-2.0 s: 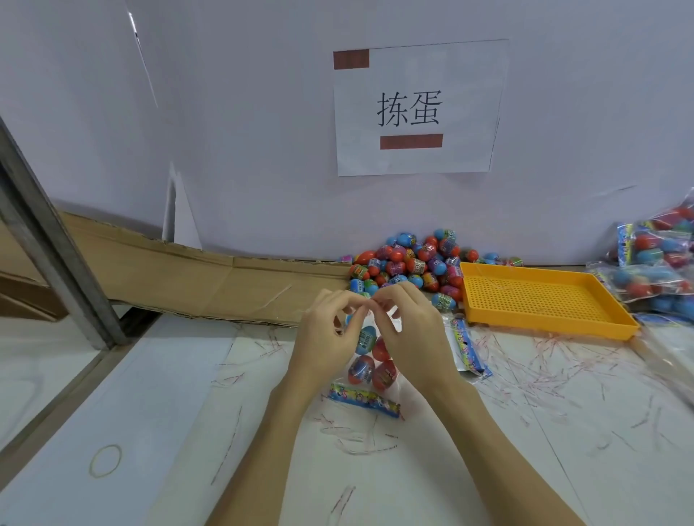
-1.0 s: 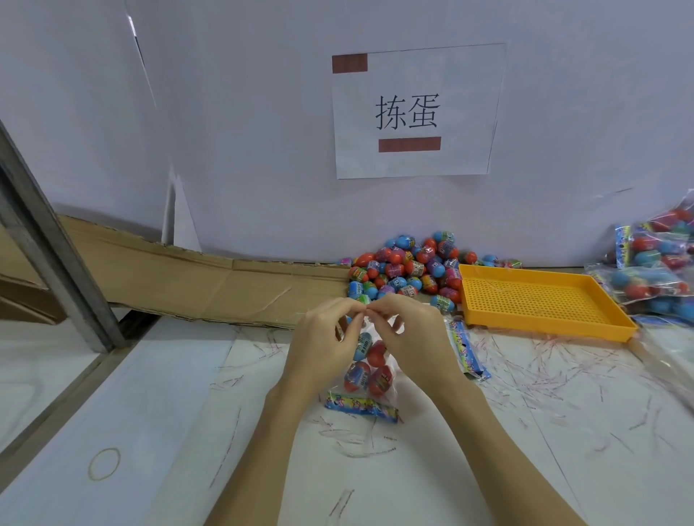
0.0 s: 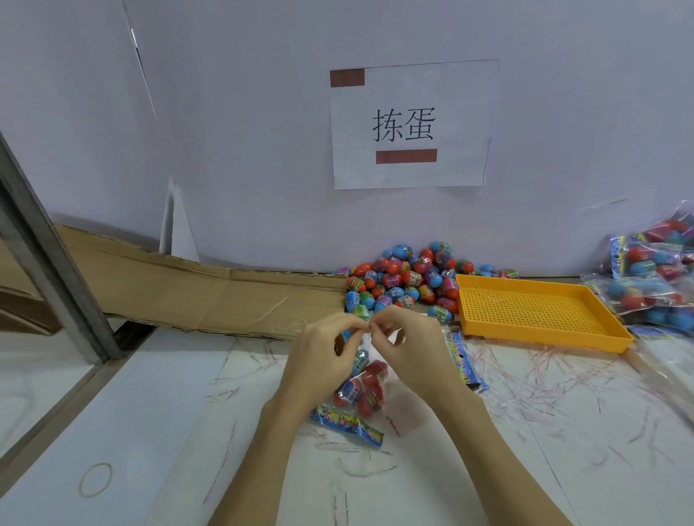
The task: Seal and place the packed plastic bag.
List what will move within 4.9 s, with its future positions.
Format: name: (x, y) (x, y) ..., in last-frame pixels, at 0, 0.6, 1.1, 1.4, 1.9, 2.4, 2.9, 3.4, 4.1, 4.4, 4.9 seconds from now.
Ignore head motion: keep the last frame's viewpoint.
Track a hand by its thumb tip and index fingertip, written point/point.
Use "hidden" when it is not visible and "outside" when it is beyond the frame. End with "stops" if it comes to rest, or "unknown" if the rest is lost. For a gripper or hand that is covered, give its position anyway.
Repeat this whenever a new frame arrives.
packed clear bag of four eggs: (358, 390) (356, 381) (321, 351) (348, 347) (380, 352) (383, 361) (380, 364) (381, 365) (371, 363) (370, 354) (369, 337)
left hand: (363, 333)/(369, 326) (347, 325)/(353, 319) (295, 300)/(299, 298) (317, 302)/(320, 299) (341, 310)/(345, 306) (341, 324)/(343, 312) (339, 331)/(342, 320) (335, 332)/(347, 323) (347, 325)/(355, 314) (356, 313)/(358, 314) (340, 307)/(346, 309)
right hand: (374, 328)/(369, 328) (388, 328)/(391, 330) (421, 319)/(431, 339) (405, 314)/(394, 306) (399, 305)/(396, 306) (401, 312)/(399, 306) (403, 320)/(397, 311) (406, 327)/(401, 323) (387, 327)/(383, 308) (385, 318)/(380, 305) (389, 306)/(387, 315)

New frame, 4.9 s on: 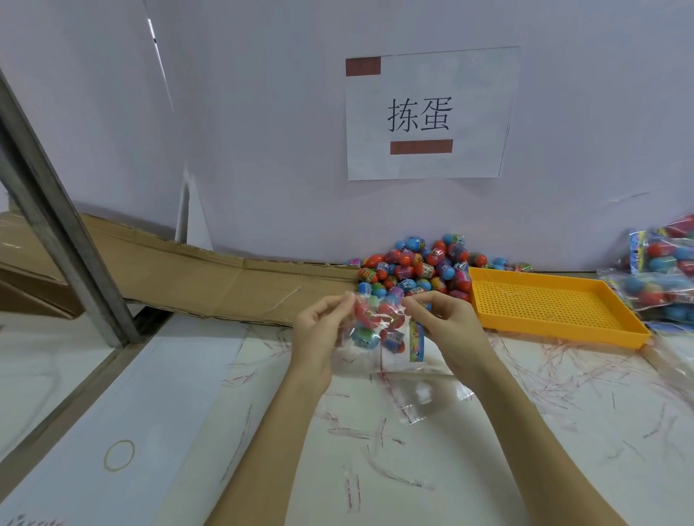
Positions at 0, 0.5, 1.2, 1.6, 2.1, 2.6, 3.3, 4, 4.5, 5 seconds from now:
packed clear bag of four eggs: (382, 326) (388, 326) (382, 330) (374, 308) (364, 319) (367, 331) (378, 326) (373, 311) (385, 302) (391, 318)
left hand: (354, 297)/(359, 299) (364, 292)/(367, 309) (370, 300)/(377, 319) (361, 299)/(361, 311) (337, 294)/(345, 304) (347, 293)/(355, 308) (342, 290)/(356, 292) (366, 286)/(373, 297) (379, 305)/(371, 293) (370, 295)/(379, 301)
right hand: (403, 296)/(401, 305) (405, 290)/(400, 299) (408, 298)/(410, 323) (380, 309)/(385, 294) (397, 296)/(385, 323) (390, 305)/(377, 317) (393, 301)/(386, 311) (393, 291)/(379, 290) (434, 279)/(441, 274) (412, 283)/(406, 310)

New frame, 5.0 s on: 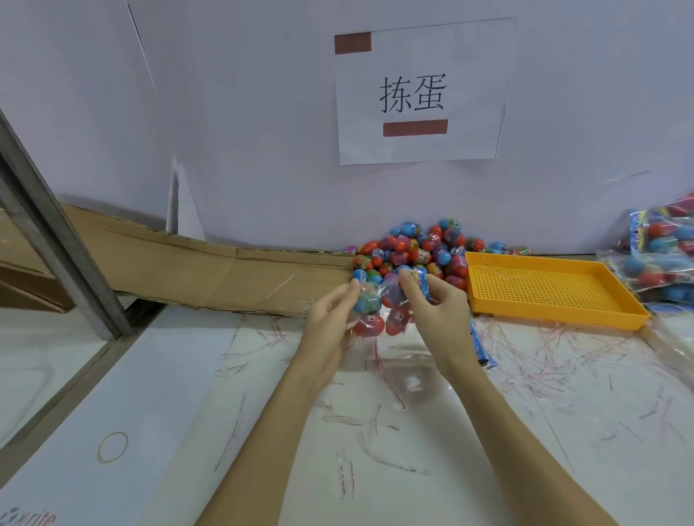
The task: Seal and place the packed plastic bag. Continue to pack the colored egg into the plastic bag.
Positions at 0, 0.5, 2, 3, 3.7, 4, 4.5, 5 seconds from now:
packed clear bag of four eggs: (384, 305) (386, 304) (371, 293) (590, 252) stops
clear plastic bag with blue header: hidden hidden hidden (401, 330) (379, 318) (361, 313) (398, 298) (375, 299)
left hand: (363, 282)/(373, 288) (350, 280)/(363, 290) (342, 288)/(343, 291) (357, 295)/(354, 308) (346, 278)/(338, 299) (346, 274)/(339, 298) (348, 298)/(338, 277) (380, 309)/(371, 289)
right hand: (405, 268)/(400, 297) (426, 265)/(417, 296) (394, 310)/(392, 319) (373, 324)/(370, 312) (403, 283)/(387, 297) (371, 298)/(372, 270) (411, 276)/(411, 266) (396, 286)/(389, 271)

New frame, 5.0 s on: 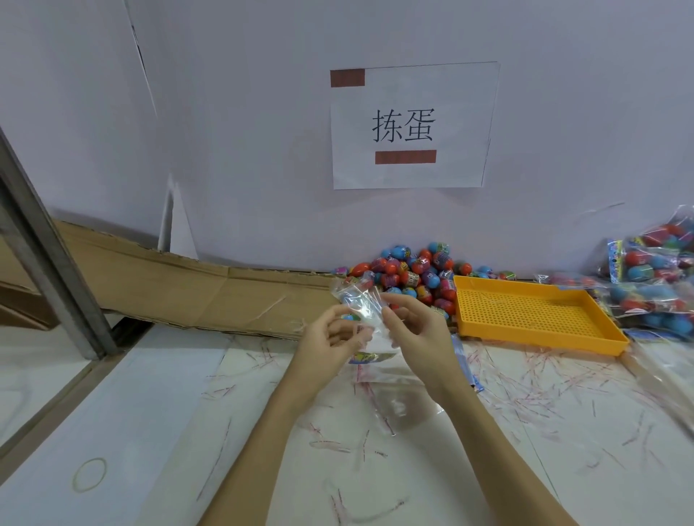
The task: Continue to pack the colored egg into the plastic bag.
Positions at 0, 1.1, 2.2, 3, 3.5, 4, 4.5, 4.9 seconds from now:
clear plastic bag with blue header: (365, 322) (377, 323) (369, 312) (359, 336) (345, 323) (347, 320) (350, 324) (358, 332)
left hand: (370, 332)/(361, 311) (352, 317)/(358, 336) (369, 316)/(369, 318) (358, 326)/(358, 318) (355, 317)/(349, 319) (360, 322)/(344, 310) (370, 325)/(348, 294) (379, 347)/(371, 295)
right hand: (386, 309)/(379, 295) (396, 309)/(403, 283) (385, 324)/(383, 294) (383, 306)/(390, 323) (376, 312)/(362, 315) (374, 315)/(361, 313) (369, 322)/(360, 310) (359, 333)/(346, 328)

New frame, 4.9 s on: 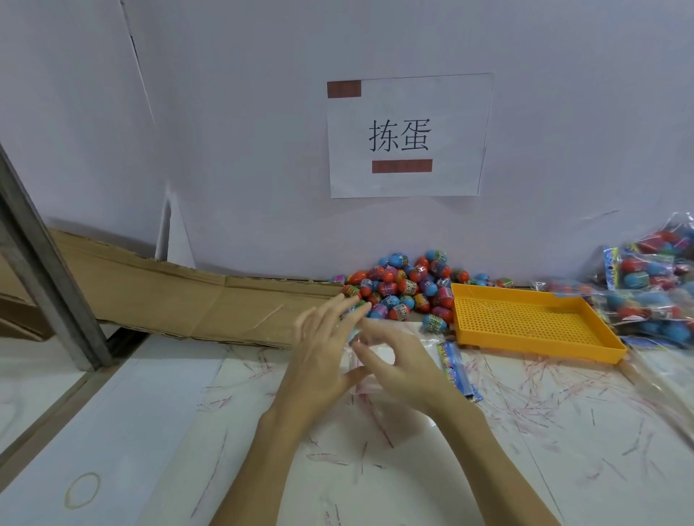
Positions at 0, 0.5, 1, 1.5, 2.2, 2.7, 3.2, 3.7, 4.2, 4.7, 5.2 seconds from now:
clear plastic bag with blue header: (356, 342) (346, 318) (344, 339) (348, 335) (347, 334) (344, 332) (358, 334) (290, 318) (296, 316) (321, 325) (331, 328)
blue egg with green-yellow wrap: (434, 323) (432, 321) (430, 319) (364, 312) (341, 339) (329, 342) (364, 353) (281, 326) (280, 326) (305, 331) (314, 334)
blue egg with purple wrap: (378, 312) (378, 312) (378, 312) (378, 312) (378, 312) (378, 312) (378, 312) (378, 312) (378, 312) (376, 312) (389, 301)
left hand: (376, 357)/(368, 304) (347, 335)/(337, 315) (359, 338)/(343, 317) (370, 342)/(351, 311) (358, 345)/(351, 316) (346, 341)/(347, 328) (381, 361)/(368, 326) (312, 315)/(295, 306) (311, 312)/(297, 307) (341, 327)/(326, 315) (350, 334)/(328, 314)
right hand: (356, 342)/(343, 338) (401, 304)/(386, 302) (414, 327)/(415, 311) (360, 322)/(370, 301) (354, 341)/(343, 324) (340, 340)/(328, 341) (371, 316)/(364, 311) (368, 336)/(362, 326) (383, 333)/(372, 303) (371, 315)/(385, 304) (381, 295)/(392, 296)

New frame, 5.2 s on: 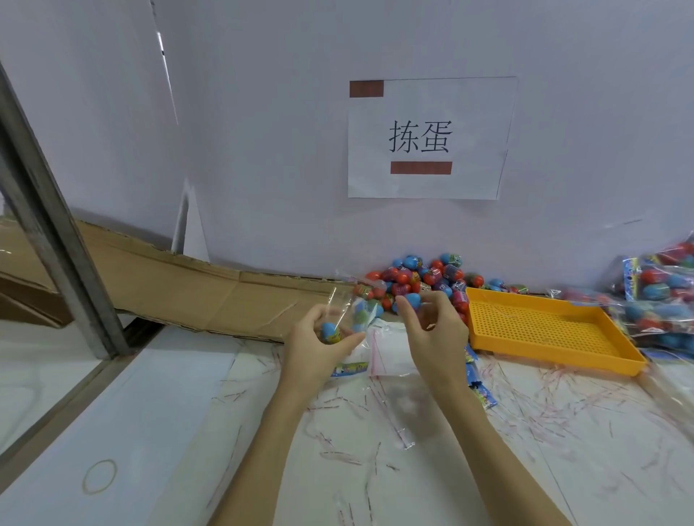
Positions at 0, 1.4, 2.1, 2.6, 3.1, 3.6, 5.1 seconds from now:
clear plastic bag with blue header: (347, 328) (356, 340) (367, 338) (368, 335) (316, 319) (335, 327) (343, 351)
blue egg with green-yellow wrap: (331, 332) (349, 338) (353, 346) (355, 346) (306, 328) (324, 336) hidden
blue egg with purple wrap: (409, 303) (371, 330) (371, 343) (369, 351) (321, 325) (340, 332) hidden
red wrapped egg: hidden hidden hidden hidden hidden (415, 298) (332, 335)
left hand: (366, 334)/(344, 313) (377, 340)/(369, 317) (393, 352)/(372, 313) (387, 357)/(371, 314) (343, 317)/(324, 317) (365, 330)/(345, 314) (360, 329)/(350, 323)
right hand: (399, 296)/(409, 298) (372, 327)/(378, 322) (378, 318)/(376, 319) (364, 333)/(364, 329) (395, 301)/(387, 290) (413, 297)/(411, 292) (386, 305)/(369, 308)

